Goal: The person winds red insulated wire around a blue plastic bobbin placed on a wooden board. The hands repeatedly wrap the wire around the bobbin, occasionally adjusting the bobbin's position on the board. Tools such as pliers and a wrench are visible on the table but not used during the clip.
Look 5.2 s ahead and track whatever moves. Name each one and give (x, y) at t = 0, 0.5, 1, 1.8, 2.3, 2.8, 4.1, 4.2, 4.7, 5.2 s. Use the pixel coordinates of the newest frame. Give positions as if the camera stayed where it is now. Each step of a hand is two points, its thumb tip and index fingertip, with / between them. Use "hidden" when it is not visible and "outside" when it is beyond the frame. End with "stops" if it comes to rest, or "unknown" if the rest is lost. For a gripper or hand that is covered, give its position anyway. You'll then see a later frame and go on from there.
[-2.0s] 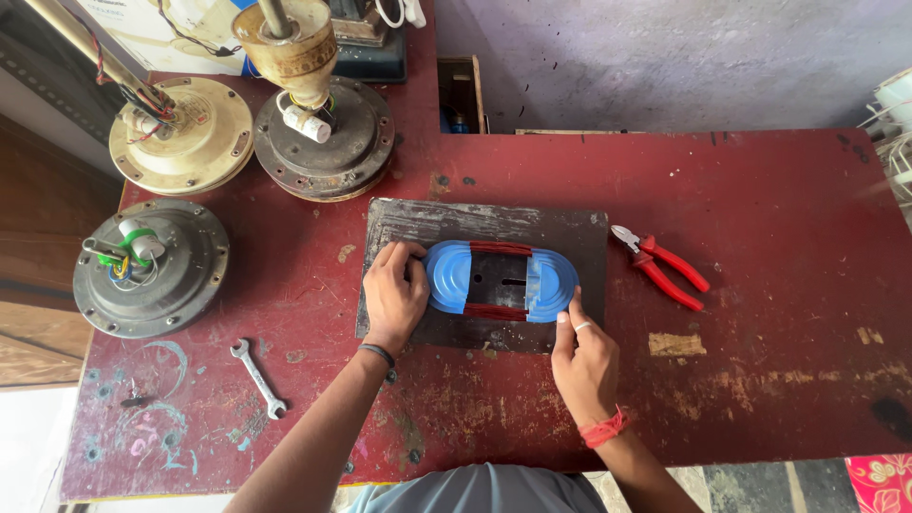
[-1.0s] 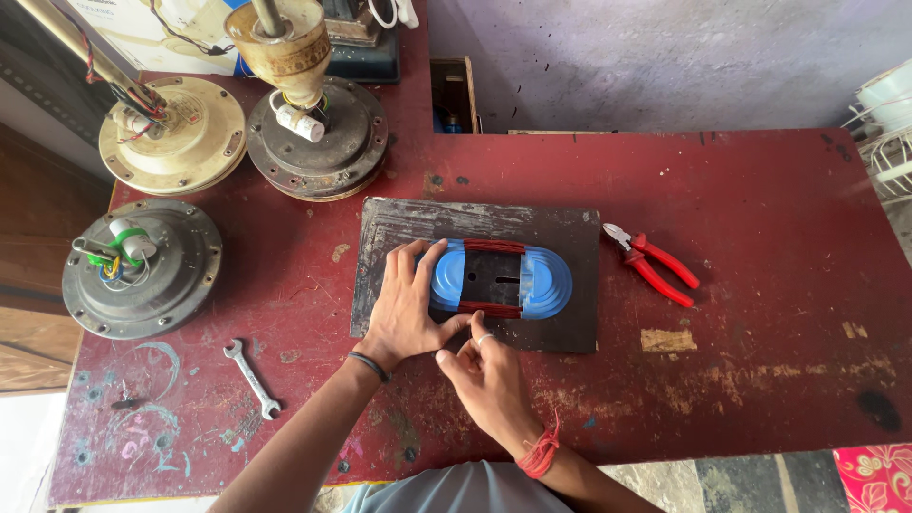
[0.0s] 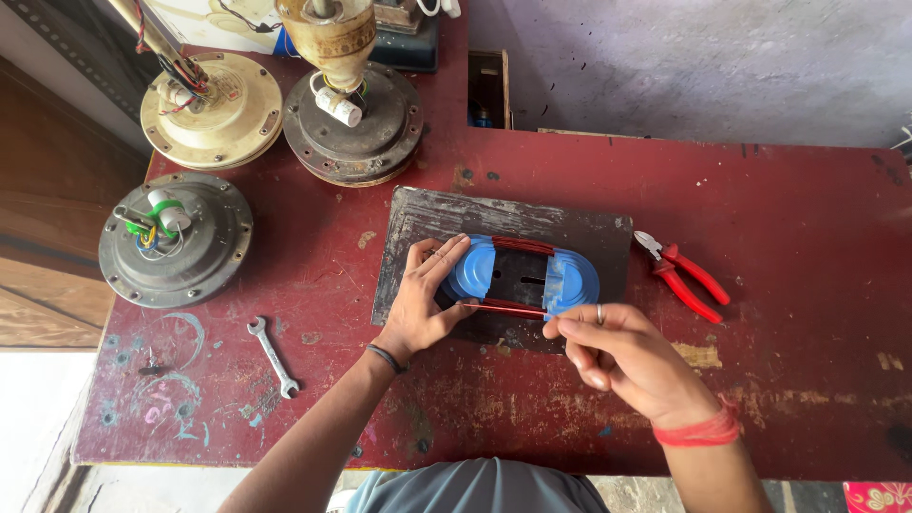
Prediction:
blue plastic bobbin: (520, 278) (504, 283) (511, 283) (520, 281) (519, 284) (525, 287) (520, 255) stops
dark wooden board: (504, 271) (504, 271) (504, 271) (504, 276) (504, 278) (511, 279) (501, 251) stops
red insulated wire: (510, 309) (459, 255) (511, 311) (513, 311) (510, 314) (512, 316) (514, 285) stops
left hand: (473, 310)/(464, 237) (449, 285)/(457, 247) (435, 287)/(449, 252) (441, 265)/(439, 257) (445, 264)/(444, 254) (457, 304)/(461, 240) (483, 290)/(466, 219) (483, 291)/(466, 219) (482, 291)/(465, 220) (448, 294)/(445, 255)
right hand: (572, 322)/(553, 337) (479, 241)/(483, 234) (475, 226)/(485, 221) (546, 243)/(545, 243) (563, 255)/(557, 255) (595, 271)/(588, 270) (591, 259)/(590, 252) (588, 268)/(588, 263) (568, 297)/(575, 277) (498, 329)/(534, 288)

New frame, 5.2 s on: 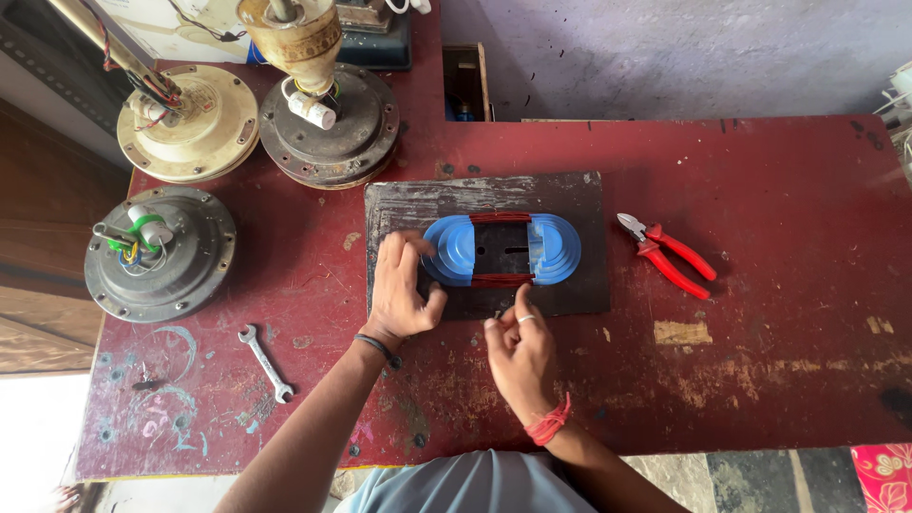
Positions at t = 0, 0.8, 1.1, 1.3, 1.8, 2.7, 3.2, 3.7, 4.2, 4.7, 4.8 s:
red insulated wire: (502, 281) (500, 283) (499, 283) (498, 283) (501, 282) (487, 287) (504, 279) (507, 281) (507, 280) (519, 278) (528, 278)
left hand: (437, 289)/(430, 250) (474, 308)/(440, 270) (482, 306)/(434, 272) (472, 297)/(440, 270) (453, 285)/(436, 269) (436, 277)/(420, 256) (424, 257)/(434, 230) (438, 270)/(438, 219) (483, 287)/(447, 220) (508, 309)/(516, 286) (522, 292)/(525, 267)
right hand: (489, 322)/(524, 279) (415, 357)/(454, 328) (398, 381)/(436, 327) (393, 390)/(430, 332) (472, 380)/(461, 365) (483, 207)/(489, 201) (481, 190)/(505, 181) (532, 207)/(544, 204) (581, 244)/(579, 245) (579, 255)/(582, 256) (576, 254)/(580, 257)

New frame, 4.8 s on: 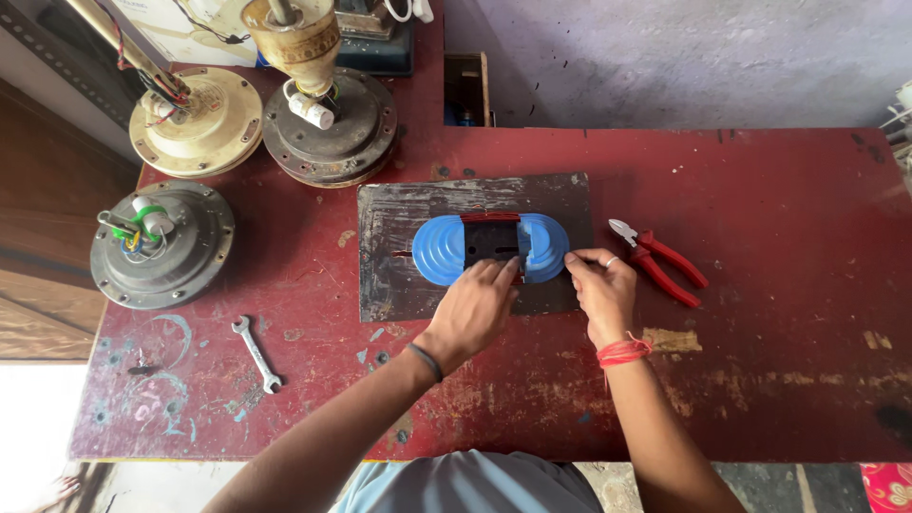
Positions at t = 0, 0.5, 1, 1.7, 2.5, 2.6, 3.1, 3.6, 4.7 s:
red insulated wire: (519, 279) (521, 274) (519, 274) (496, 274) stops
left hand: (510, 292)/(514, 267) (515, 272)/(512, 265) (507, 274)/(513, 265) (478, 281)/(485, 289) (499, 286)/(495, 280) (498, 283)/(496, 284) (497, 279)/(491, 285) (430, 248)/(427, 258) (422, 260)/(419, 254)
right hand: (567, 256)/(570, 259) (568, 257)/(571, 260) (568, 256)/(572, 260) (572, 255)/(574, 258) (571, 256)/(574, 260) (572, 255)/(574, 259) (572, 258)/(575, 260) (574, 258)/(576, 261) (505, 293)/(525, 273)

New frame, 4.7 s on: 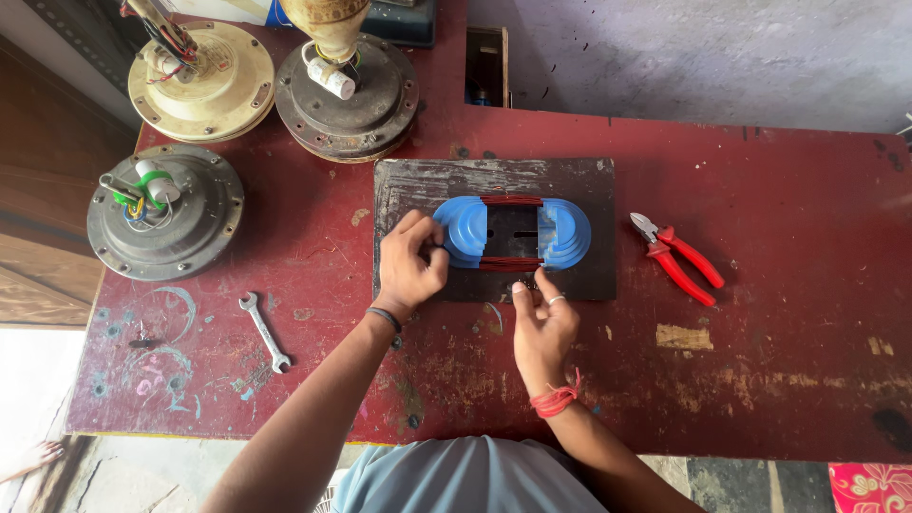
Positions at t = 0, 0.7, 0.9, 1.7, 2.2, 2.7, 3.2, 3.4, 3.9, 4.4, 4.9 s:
red insulated wire: (509, 265) (506, 266) (508, 267) (485, 292) (505, 217) (510, 267) stops
left hand: (436, 247)/(433, 241) (491, 286)/(439, 234) (489, 278)/(439, 238) (451, 266)/(431, 246) (438, 255)/(427, 234) (430, 233)/(419, 224) (435, 223)/(414, 222) (436, 218)/(418, 224) (430, 232)/(438, 214) (487, 270)/(453, 194) (489, 270)/(456, 199)
right hand: (518, 286)/(538, 266) (440, 314)/(449, 305) (382, 349)/(402, 349) (538, 323)/(518, 330) (559, 207)/(555, 203) (530, 158)/(537, 152) (537, 183)/(556, 194) (543, 188)/(560, 194) (582, 214)/(579, 213) (589, 240)/(589, 235) (571, 267)/(572, 262)

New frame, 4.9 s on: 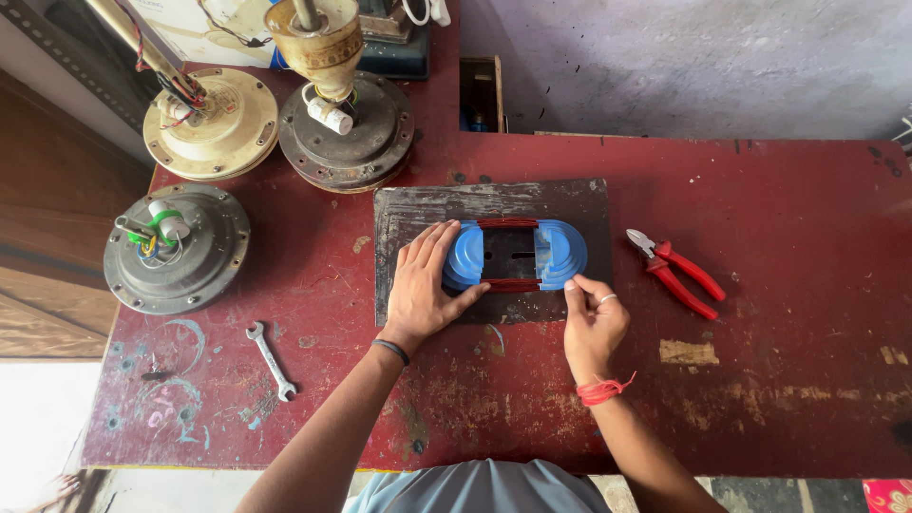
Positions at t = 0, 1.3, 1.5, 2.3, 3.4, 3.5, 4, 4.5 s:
red insulated wire: (512, 286) (506, 285) (508, 287) (496, 260) (510, 286) stops
left hand: (488, 289)/(453, 221) (494, 315)/(446, 249) (481, 297)/(445, 249) (447, 282)/(433, 245) (451, 286)/(452, 223) (470, 293)/(457, 225) (477, 291)/(461, 226) (478, 290)/(461, 225)
right hand: (571, 282)/(572, 277) (426, 375)/(444, 326) (421, 372)/(429, 331) (516, 252)/(514, 250) (513, 187)/(528, 198) (513, 159)/(526, 173) (558, 202)/(561, 206) (586, 231)/(586, 235)

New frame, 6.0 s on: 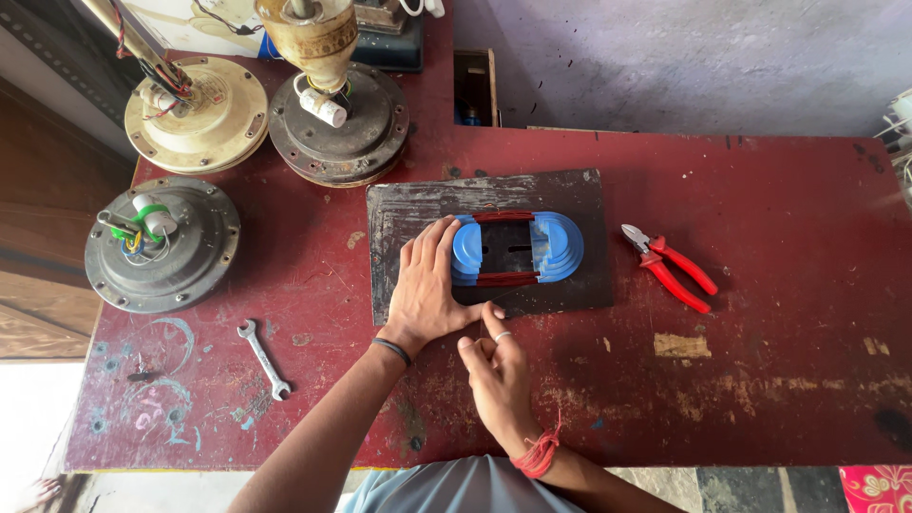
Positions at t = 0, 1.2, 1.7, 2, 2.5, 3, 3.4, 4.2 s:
red insulated wire: (506, 279) (487, 294) (486, 221) (505, 280) stops
left hand: (501, 310)/(450, 218) (446, 279)/(443, 237) (435, 269)/(430, 239) (430, 255)/(425, 240) (429, 249)/(435, 237) (430, 255)/(436, 233) (474, 288)/(456, 224) (483, 295)/(454, 220)
right hand: (464, 345)/(486, 306) (542, 317)/(525, 315) (511, 206)/(519, 197) (492, 181)/(503, 173) (507, 195)/(527, 190) (582, 225)/(577, 221) (587, 249)/(589, 234) (528, 304)/(537, 285)

